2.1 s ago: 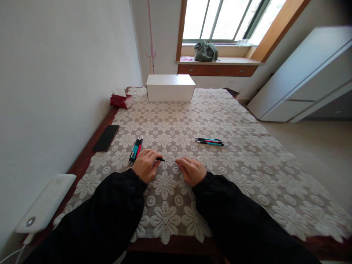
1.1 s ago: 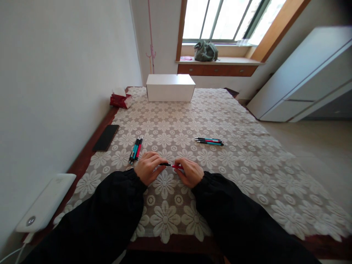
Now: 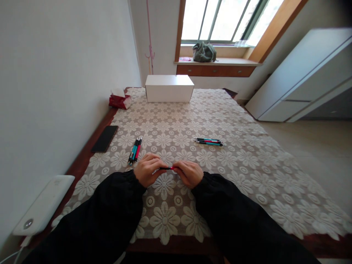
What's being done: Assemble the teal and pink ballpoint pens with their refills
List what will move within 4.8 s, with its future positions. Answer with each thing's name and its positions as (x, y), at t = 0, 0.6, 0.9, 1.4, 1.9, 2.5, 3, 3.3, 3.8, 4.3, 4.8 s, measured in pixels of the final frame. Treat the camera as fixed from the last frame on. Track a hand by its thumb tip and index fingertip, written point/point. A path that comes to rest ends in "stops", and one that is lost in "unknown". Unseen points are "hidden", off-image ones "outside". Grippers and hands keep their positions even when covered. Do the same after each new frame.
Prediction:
pink pen barrel: (174, 168) (173, 169) (174, 169) (175, 168) (175, 167) (175, 166) (174, 166) (173, 167) (173, 163) (174, 164) (175, 159)
black pen grip tip: (166, 169) (167, 169) (167, 169) (166, 168) (167, 166) (167, 165) (166, 165) (167, 167) (164, 161) (166, 163) (164, 160)
left hand: (166, 170)/(168, 168) (167, 172)/(166, 170) (167, 172)/(166, 170) (167, 171)/(166, 169) (164, 165)/(160, 169) (164, 165)/(163, 164) (165, 166)/(163, 165) (165, 166)/(162, 168) (163, 162)/(160, 161) (162, 163)/(161, 164) (162, 162)/(160, 160)
right hand: (174, 169)/(173, 170) (174, 170)/(173, 171) (174, 170)/(173, 171) (172, 171)/(172, 169) (174, 169)/(173, 169) (175, 167)/(173, 166) (174, 168)/(173, 167) (174, 169)/(173, 168) (174, 166)/(174, 165) (177, 165)/(175, 164) (180, 160)/(178, 157)

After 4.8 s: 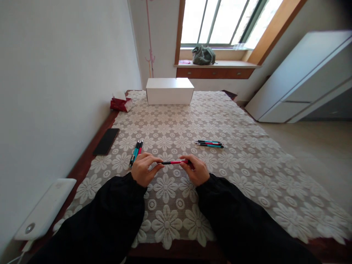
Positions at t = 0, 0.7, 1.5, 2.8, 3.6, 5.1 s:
pink pen barrel: (177, 162) (178, 164) (206, 149) (214, 148) stops
black pen grip tip: (166, 163) (167, 165) (196, 149) (204, 147) stops
pink pen barrel: (140, 151) (140, 151) (139, 151) (170, 173) (176, 167) (174, 175)
black pen grip tip: (141, 145) (141, 145) (141, 145) (163, 160) (167, 166) (166, 174)
left hand: (163, 165)/(162, 163) (165, 169)/(162, 169) (142, 150)/(138, 150) (172, 171)/(167, 168) (164, 167)/(161, 166) (167, 175)/(162, 178)
right hand: (181, 163)/(180, 160) (183, 163)/(181, 159) (207, 150)/(205, 148) (171, 179)/(169, 168) (180, 167)/(177, 169) (174, 175)/(177, 177)

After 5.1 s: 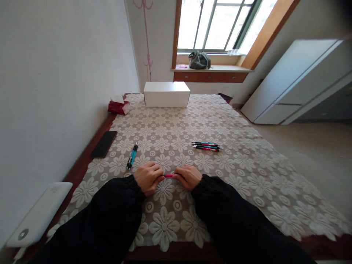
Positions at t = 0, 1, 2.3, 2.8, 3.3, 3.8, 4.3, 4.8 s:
pink pen barrel: (170, 176) (170, 173) (173, 171) (173, 171) (177, 168) (179, 163) stops
black pen grip tip: (163, 176) (163, 173) (165, 173) (164, 173) (160, 170) (162, 172) (162, 171) (160, 167)
left hand: (164, 177)/(160, 180) (165, 174)/(162, 176) (163, 171)/(161, 175) (163, 171)/(162, 174) (161, 171)/(161, 171) (163, 173)/(163, 173) (162, 172)/(164, 173) (157, 169)/(162, 169)
right hand: (171, 176)/(174, 179) (173, 174)/(173, 175) (175, 173)/(174, 172) (175, 173)/(174, 172) (179, 167)/(177, 167) (182, 166)/(177, 163) (178, 168)/(175, 170) (180, 166)/(178, 168)

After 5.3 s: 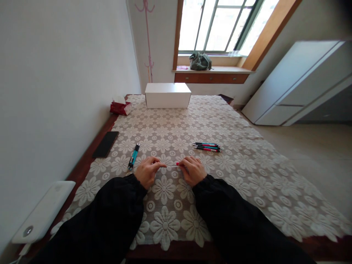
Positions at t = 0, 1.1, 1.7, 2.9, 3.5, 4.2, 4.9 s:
left hand: (157, 167)/(166, 167) (157, 165)/(162, 163) (157, 163)/(158, 164) (159, 171)/(159, 173) stops
right hand: (181, 166)/(179, 167) (181, 166)/(180, 168) (179, 168)/(177, 168) (178, 169)/(177, 171) (178, 169)/(178, 171) (185, 161)/(184, 163) (186, 160)/(182, 162)

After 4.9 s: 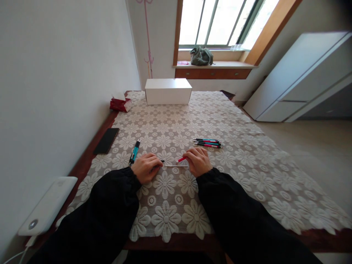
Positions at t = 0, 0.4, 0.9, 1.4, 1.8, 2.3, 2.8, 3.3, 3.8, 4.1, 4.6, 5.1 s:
pink pen barrel: (182, 159) (184, 158) (189, 156) (186, 159) (180, 162) (176, 163) (182, 158) (186, 156) (187, 156) (185, 157) stops
thin white pen refill: (175, 166) (175, 166) (175, 166) (175, 166) (175, 166) (175, 166) (175, 166) (175, 166) (175, 166) (175, 166) (172, 177) (173, 180)
left hand: (158, 168)/(161, 168) (159, 166)/(161, 167) (160, 167)/(161, 167) (163, 176)/(168, 165) (165, 180)/(170, 165) (167, 183)/(172, 165) (167, 175)/(171, 156) (166, 173)/(169, 157) (163, 171)/(166, 166) (163, 171)/(165, 166) (163, 167)/(165, 166) (164, 174)/(165, 174)
right hand: (186, 157)/(183, 158) (190, 158)/(185, 157) (194, 155)/(189, 156) (190, 157)/(186, 159) (185, 159)/(181, 161) (181, 162)/(175, 162) (182, 160)/(179, 158) (185, 158)/(186, 155) (188, 159)/(188, 148) (187, 162)/(187, 151) (187, 163)/(185, 154) (186, 163)/(185, 153)

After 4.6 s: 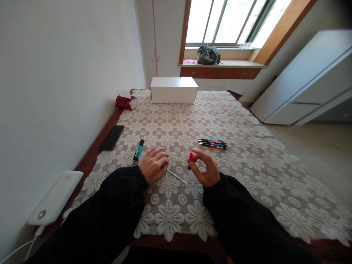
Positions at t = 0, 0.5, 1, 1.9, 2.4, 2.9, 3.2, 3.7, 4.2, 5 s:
pink pen barrel: (190, 158) (190, 159) (188, 157) (186, 160) (185, 162) (186, 161) (182, 163) (179, 165) stops
thin white pen refill: (176, 176) (177, 179) (177, 179) (171, 157) (170, 157) (171, 157) (172, 161) (172, 164) stops
left hand: (166, 166)/(168, 165) (168, 173)/(169, 173) (167, 173)/(169, 174) (159, 155)/(160, 157) (158, 155)/(159, 157) (157, 155)/(159, 157) (163, 159)/(164, 161) (167, 164)/(167, 165) (167, 164)/(167, 167) (167, 168)/(168, 159)
right hand: (191, 163)/(190, 154) (191, 163)/(190, 153) (190, 162)/(186, 153) (189, 163)/(181, 160) (187, 164)/(179, 161) (187, 164)/(181, 162) (184, 166)/(177, 164) (182, 168)/(177, 161) (181, 170)/(175, 165) (181, 168)/(175, 167)

